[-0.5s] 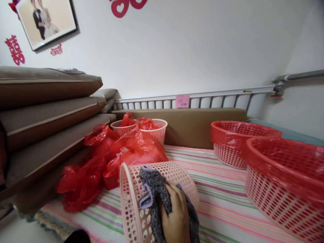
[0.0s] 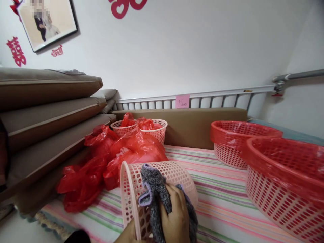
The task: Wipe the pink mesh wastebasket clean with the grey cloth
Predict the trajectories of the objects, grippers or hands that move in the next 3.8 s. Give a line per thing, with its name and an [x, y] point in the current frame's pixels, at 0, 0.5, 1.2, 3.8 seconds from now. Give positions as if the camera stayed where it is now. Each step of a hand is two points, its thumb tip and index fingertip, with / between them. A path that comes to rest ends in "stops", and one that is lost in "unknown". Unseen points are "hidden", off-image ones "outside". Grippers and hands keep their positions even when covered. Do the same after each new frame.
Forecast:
pink mesh wastebasket: [158, 202] [156, 203] [157, 201] [131, 210]
left hand: outside/[162, 211] [168, 204]/[169, 187] [155, 242]/[160, 210] [160, 217]/[161, 190]

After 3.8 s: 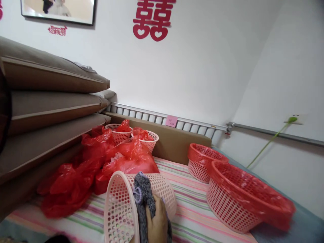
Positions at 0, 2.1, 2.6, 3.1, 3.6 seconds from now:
left hand: [164, 211]/[164, 192] [173, 212]/[175, 193] [175, 202]/[174, 185] [175, 208]/[176, 189] [176, 216]/[177, 195]

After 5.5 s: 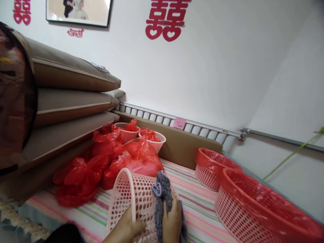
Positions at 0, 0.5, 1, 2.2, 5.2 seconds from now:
left hand: [154, 227]/[158, 199] [147, 238]/[152, 214] [143, 231]/[149, 216] [158, 217]/[157, 200] [139, 232]/[140, 202]

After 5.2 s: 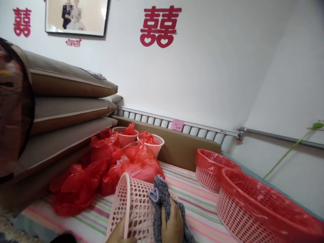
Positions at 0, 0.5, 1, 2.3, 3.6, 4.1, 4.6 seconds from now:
right hand: [164, 206]/[168, 197] [161, 195]/[164, 188] [161, 199]/[164, 190] [161, 201]/[164, 192] [161, 206]/[164, 196] [164, 202]/[166, 193] [162, 205]/[166, 195]

